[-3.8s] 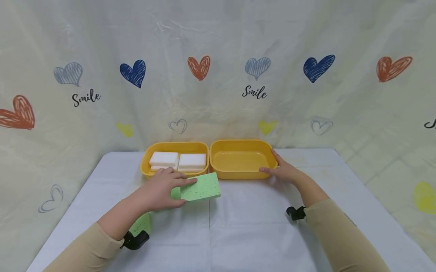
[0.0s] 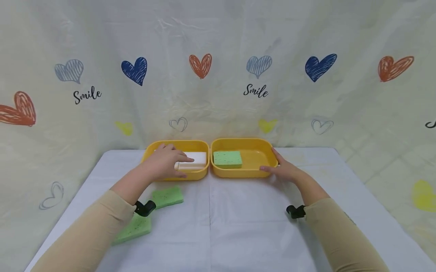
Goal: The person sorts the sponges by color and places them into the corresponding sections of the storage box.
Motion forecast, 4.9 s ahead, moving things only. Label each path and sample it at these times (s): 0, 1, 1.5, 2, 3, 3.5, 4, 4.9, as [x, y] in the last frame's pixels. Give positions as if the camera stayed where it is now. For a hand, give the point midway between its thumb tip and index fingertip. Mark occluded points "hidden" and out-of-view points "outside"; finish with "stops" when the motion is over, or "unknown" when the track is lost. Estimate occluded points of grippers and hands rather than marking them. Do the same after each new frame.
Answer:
green sponge: [168, 197] [167, 197] [168, 196] [175, 189] [236, 153] [255, 152] [258, 159] [260, 159]
left hand: [195, 171] [172, 199] [173, 199] [180, 192] [241, 156] [259, 154] [263, 160] [266, 157]

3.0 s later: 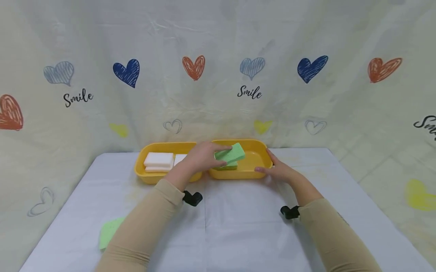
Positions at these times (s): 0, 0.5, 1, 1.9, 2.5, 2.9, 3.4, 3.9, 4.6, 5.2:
green sponge: [230, 154] [249, 153] [253, 160] stops
green sponge: [111, 232] [111, 232] [111, 232] [111, 232] [111, 232] [111, 232] [111, 232] [111, 232] [111, 232] [125, 228]
left hand: [235, 157] [253, 155] [257, 161] [260, 158] [252, 156] [233, 159] [198, 174] [168, 196] [148, 225] [141, 231]

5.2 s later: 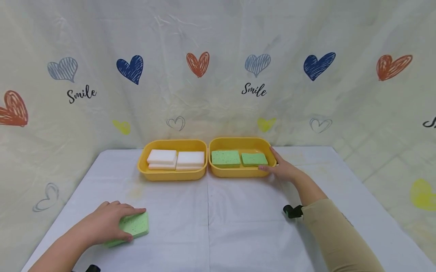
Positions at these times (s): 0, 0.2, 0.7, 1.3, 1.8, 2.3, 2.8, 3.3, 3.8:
green sponge: [129, 227] [132, 227] [143, 210] [173, 181] [206, 161] [235, 149] [244, 154] stops
left hand: [144, 228] [145, 226] [154, 211] [181, 181] [216, 160] [244, 150] [253, 155] [252, 155] [247, 148]

